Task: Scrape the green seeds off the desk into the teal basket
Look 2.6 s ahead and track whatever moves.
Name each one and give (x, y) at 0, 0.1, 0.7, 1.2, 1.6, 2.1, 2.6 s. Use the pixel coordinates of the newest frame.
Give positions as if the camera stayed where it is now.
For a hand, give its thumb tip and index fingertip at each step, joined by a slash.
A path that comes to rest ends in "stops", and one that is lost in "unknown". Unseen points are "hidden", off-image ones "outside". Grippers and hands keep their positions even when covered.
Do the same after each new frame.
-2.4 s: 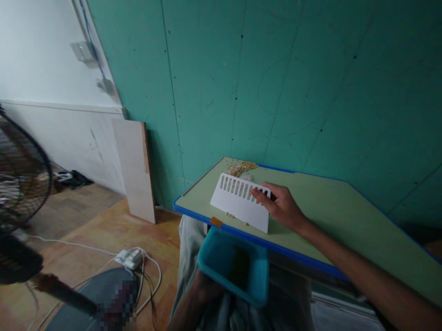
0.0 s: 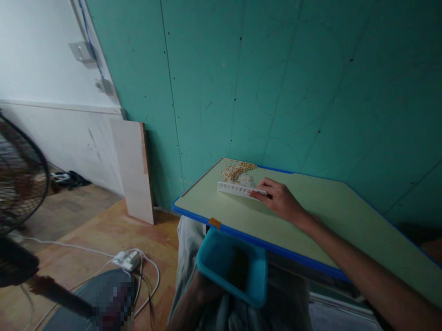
white slotted plastic scraper: (242, 191) (242, 190) (249, 185) (276, 168) (288, 172) (269, 166) (256, 166)
right hand: (251, 195)/(250, 195) (251, 195)/(248, 193) (256, 189)/(252, 186) (284, 171)/(281, 174) (296, 172)/(298, 177) (275, 164)/(278, 169) (262, 166)/(264, 172)

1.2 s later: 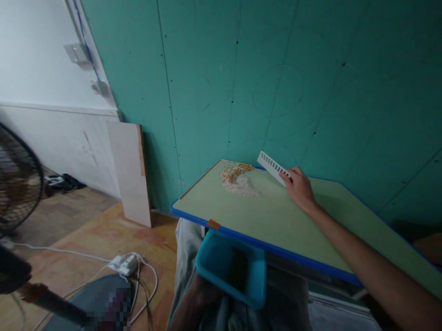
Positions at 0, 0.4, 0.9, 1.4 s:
white slotted plastic scraper: (274, 169) (285, 173) (267, 167) (254, 167)
left hand: (213, 246)/(229, 251) (212, 250)/(225, 260) (209, 247)/(228, 247) (211, 248)/(228, 251)
right hand: (281, 172)/(278, 175) (293, 173)/(295, 178) (272, 165)/(276, 170) (259, 168)/(261, 173)

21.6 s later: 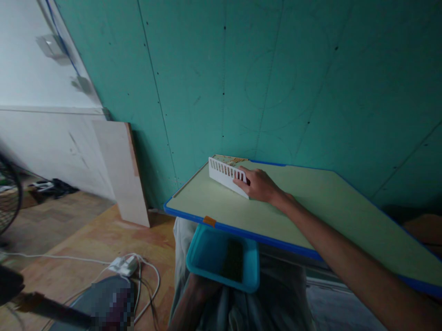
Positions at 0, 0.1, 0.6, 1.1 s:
white slotted plastic scraper: (229, 177) (230, 175) (233, 169) (231, 171)
right hand: (235, 180)/(233, 174) (236, 178)/(235, 173) (241, 171)/(240, 164) (239, 173)/(241, 170)

